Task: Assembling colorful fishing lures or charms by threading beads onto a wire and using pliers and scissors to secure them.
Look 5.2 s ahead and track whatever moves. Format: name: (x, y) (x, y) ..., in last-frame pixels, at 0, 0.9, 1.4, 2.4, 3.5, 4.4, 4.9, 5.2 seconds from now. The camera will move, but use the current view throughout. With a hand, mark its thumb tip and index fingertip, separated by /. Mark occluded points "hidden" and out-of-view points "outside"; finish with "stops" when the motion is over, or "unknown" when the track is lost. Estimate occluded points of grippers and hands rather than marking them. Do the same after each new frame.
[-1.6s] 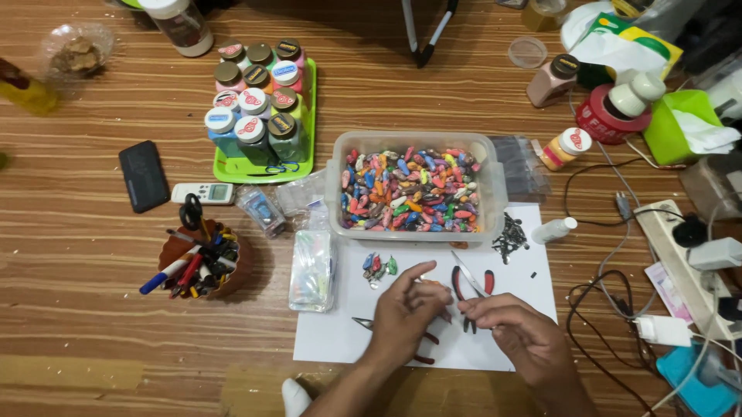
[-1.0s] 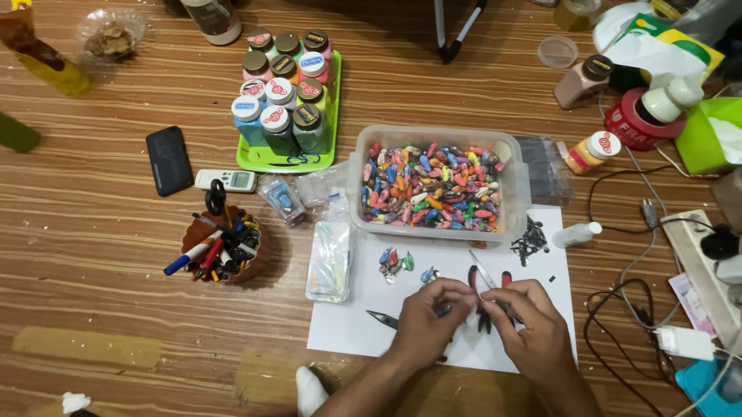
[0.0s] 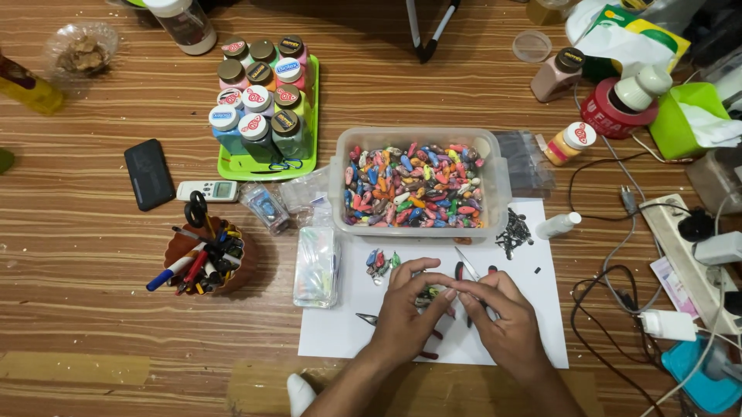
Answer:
dark lure body: hidden hidden (429, 283) (444, 284) (452, 279) (446, 288) (455, 300) (451, 279)
thin metal lure wire: (457, 291) (448, 281) (444, 276) (452, 286) hidden hidden hidden hidden
left hand: (449, 296)/(453, 287) (445, 207)/(439, 198) (427, 297)/(427, 281) (441, 287)/(447, 286) (442, 289)/(448, 277) (442, 288)/(449, 290) (446, 295)/(454, 279) (443, 296)/(441, 265)
right hand: (463, 302)/(451, 285) (465, 280)/(457, 269) (454, 286)/(450, 254) (449, 298)/(463, 304) (454, 292)/(451, 270) (455, 292)/(459, 291) (457, 288)/(461, 289) (459, 288)/(449, 267)

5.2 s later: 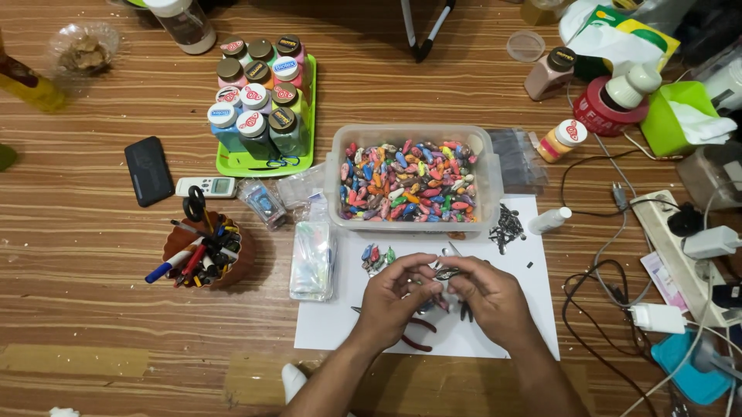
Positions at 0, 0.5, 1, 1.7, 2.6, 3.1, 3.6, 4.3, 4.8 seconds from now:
left hand: (435, 291)/(434, 260) (441, 287)/(437, 275) (452, 297)/(442, 293) (448, 297)/(442, 275) (445, 295)/(441, 256) (420, 270)/(437, 267) (430, 284)/(439, 269) (433, 282)/(442, 270) (432, 286)/(437, 277)
right hand: (452, 283)/(443, 262) (457, 279)/(450, 262) (455, 278)/(453, 277) (449, 278)/(444, 273) (450, 276)/(448, 276) (442, 289)/(440, 265) (437, 293)/(442, 271) (445, 287)/(450, 275) (441, 294)/(448, 279)

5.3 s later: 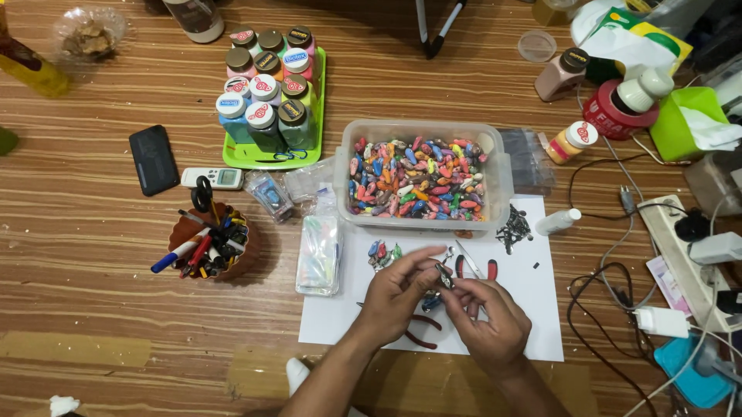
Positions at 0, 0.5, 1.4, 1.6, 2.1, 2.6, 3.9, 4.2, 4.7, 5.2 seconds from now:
black-handled scissors: (477, 271) (477, 271) (493, 300) (520, 339) (460, 331) (446, 326) (445, 327) (452, 326) (445, 333) (444, 333)
dark lure body: (445, 278) (446, 279) (419, 275) (419, 268) (417, 253) (418, 251) (412, 261) (390, 247) (409, 260) (410, 266)
left hand: (436, 276)/(444, 249) (439, 290)/(446, 263) (413, 276)/(419, 247) (409, 265)/(423, 248) (405, 251)/(418, 234) (408, 258)/(422, 239) (407, 261)/(420, 243) (379, 249)/(385, 233) (399, 265)/(406, 245) (403, 267)/(410, 251)
right hand: (446, 294)/(458, 279) (455, 301)/(469, 286) (497, 313)/(513, 306) (530, 344)/(550, 358) (471, 357)/(459, 364) (466, 367)/(454, 367) (460, 360)/(451, 366) (475, 363)/(456, 366) (470, 372)/(457, 379) (471, 375)/(462, 383)

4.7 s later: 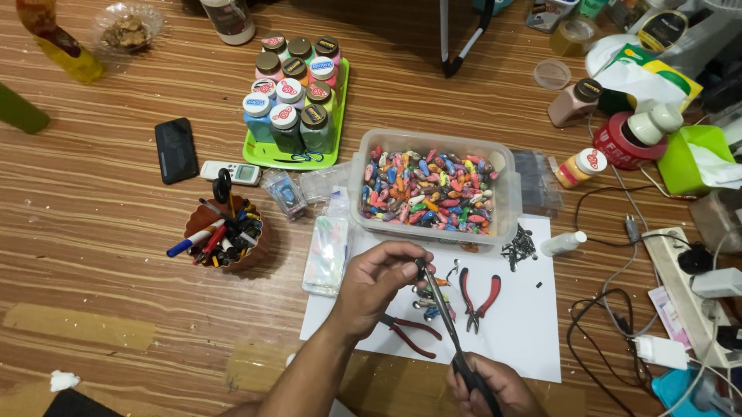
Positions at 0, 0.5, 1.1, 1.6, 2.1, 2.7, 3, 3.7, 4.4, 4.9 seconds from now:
black-handled scissors: (454, 339) (454, 337) (472, 321) (472, 323) (473, 324) (506, 306) (509, 299) (511, 313) (501, 289) (501, 289)
dark lure body: (421, 269) (421, 274) (431, 291) (431, 288) (429, 290) (448, 292) (449, 287) (428, 267) (435, 270) (438, 273)
left hand: (411, 272)/(419, 254) (415, 275)/(422, 260) (431, 292)/(428, 278) (438, 301)/(435, 286) (437, 307)/(435, 289) (447, 315)/(444, 280) (448, 304)/(447, 279) (423, 288)/(430, 278) (437, 293)/(436, 256) (440, 288)/(438, 257)
right hand: (471, 386)/(458, 392) (473, 388)/(463, 397) (483, 384)/(500, 362) (479, 379)/(501, 362) (478, 379)/(501, 371) (508, 362)/(521, 363) (517, 351)/(534, 349) (510, 330)/(527, 342) (450, 300)/(454, 298) (461, 298)/(467, 300)

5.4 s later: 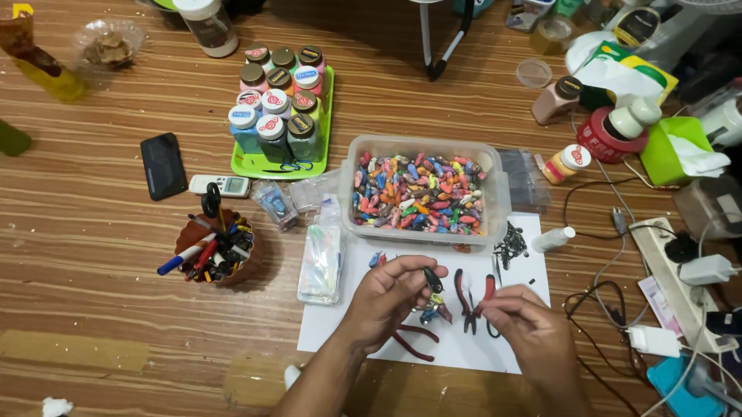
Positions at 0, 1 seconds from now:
thin metal lure wire: (477, 312) (440, 299)
right hand: (487, 314)/(481, 314) (451, 324)/(449, 306)

